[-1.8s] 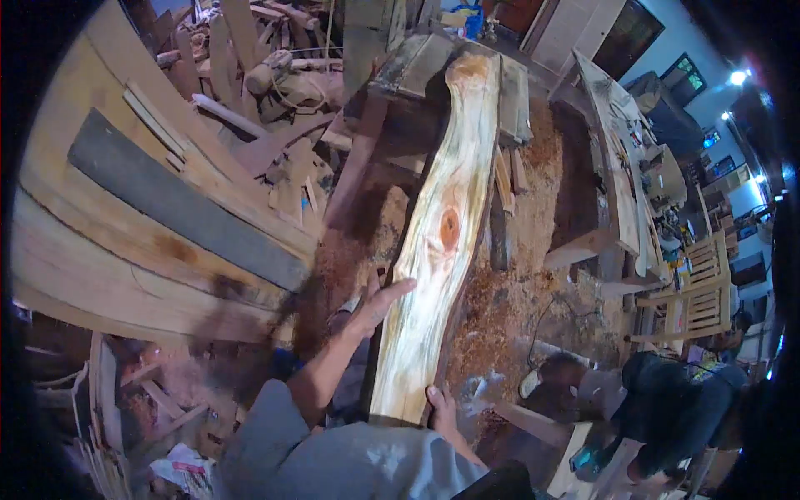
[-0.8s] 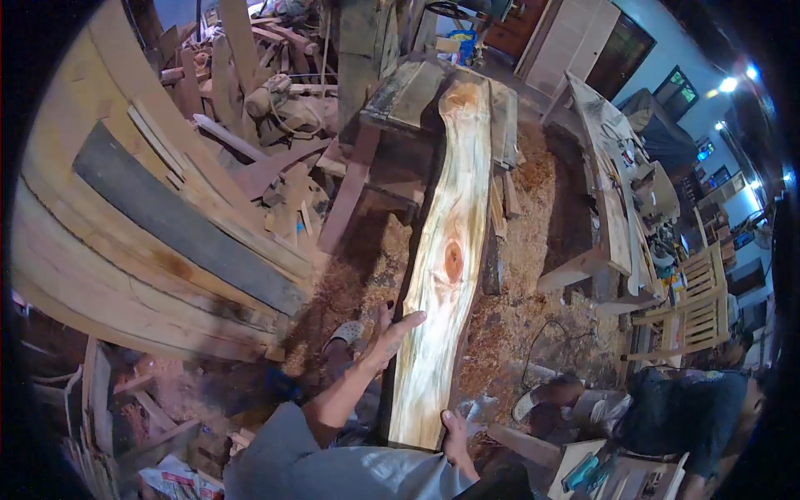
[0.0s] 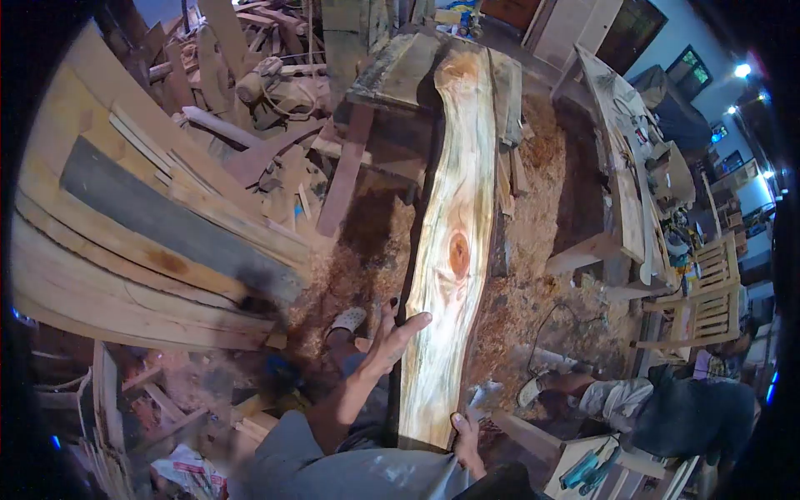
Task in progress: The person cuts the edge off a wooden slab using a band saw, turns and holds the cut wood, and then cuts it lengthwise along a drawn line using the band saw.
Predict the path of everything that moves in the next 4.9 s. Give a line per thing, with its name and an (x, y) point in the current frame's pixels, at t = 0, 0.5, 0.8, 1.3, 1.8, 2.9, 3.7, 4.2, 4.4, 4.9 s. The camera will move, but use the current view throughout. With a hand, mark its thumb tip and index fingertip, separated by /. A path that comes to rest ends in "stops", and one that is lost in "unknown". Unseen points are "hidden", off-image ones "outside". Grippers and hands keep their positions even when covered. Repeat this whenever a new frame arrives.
right hand: (455, 415)/(454, 404) (453, 413)/(452, 401) (450, 415)/(452, 400) (443, 416)/(451, 403) (441, 416)/(444, 403) (432, 415)/(436, 402) (434, 415)/(437, 401) (436, 415)/(437, 401) (437, 413)/(437, 401) (439, 408)/(439, 396)

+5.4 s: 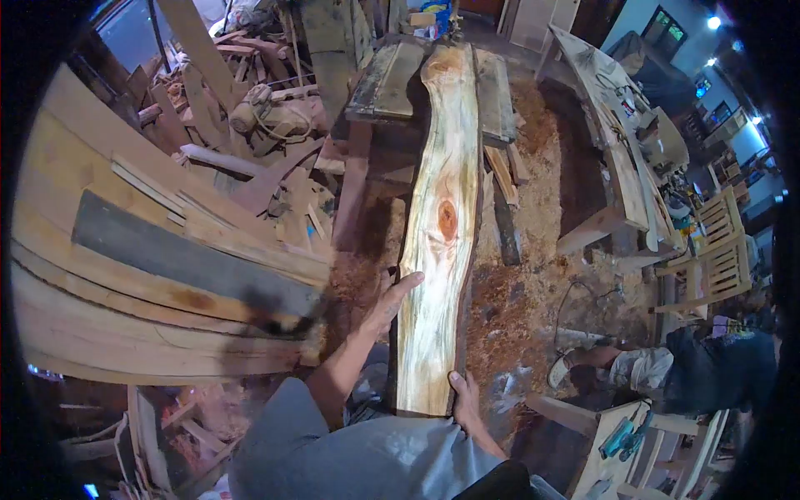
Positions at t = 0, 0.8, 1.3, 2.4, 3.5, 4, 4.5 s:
left hand: (420, 277)/(397, 274) (425, 275)/(407, 271) (423, 276)/(417, 265) (423, 276)/(392, 275) unknown

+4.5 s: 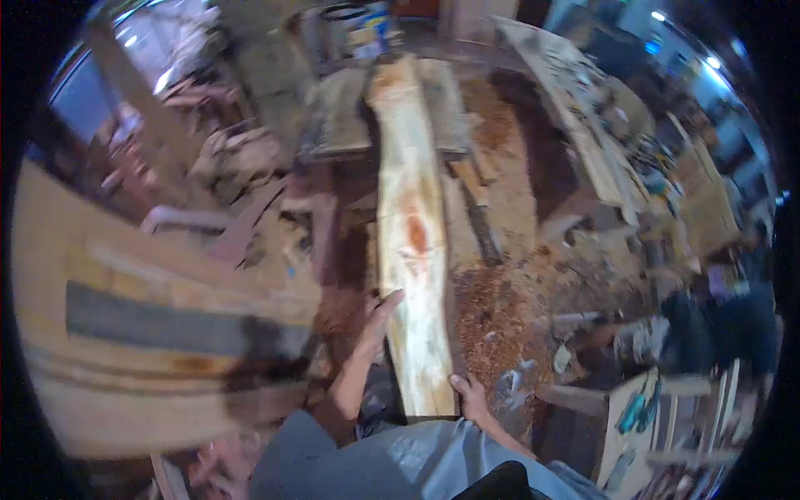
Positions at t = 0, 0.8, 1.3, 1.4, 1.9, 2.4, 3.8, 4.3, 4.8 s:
left hand: (401, 294)/(397, 288) (401, 294)/(386, 294) (403, 294)/(383, 292) (401, 294)/(387, 292) (401, 294)/(381, 294) (401, 295)/(386, 292) (401, 295)/(370, 297) (402, 294)/(384, 294) (405, 297)/(381, 292)

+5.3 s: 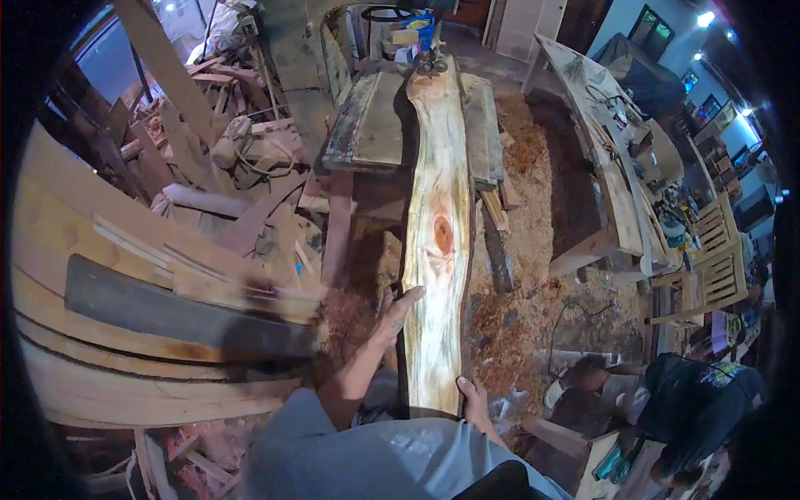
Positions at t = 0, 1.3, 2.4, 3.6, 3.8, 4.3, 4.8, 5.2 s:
left hand: (423, 291)/(392, 289) (405, 367)/(394, 350) (426, 367)/(408, 349) (425, 368)/(410, 351) (424, 365)/(410, 348) (426, 364)/(408, 346) (416, 368)/(398, 355) (417, 362)/(402, 346)

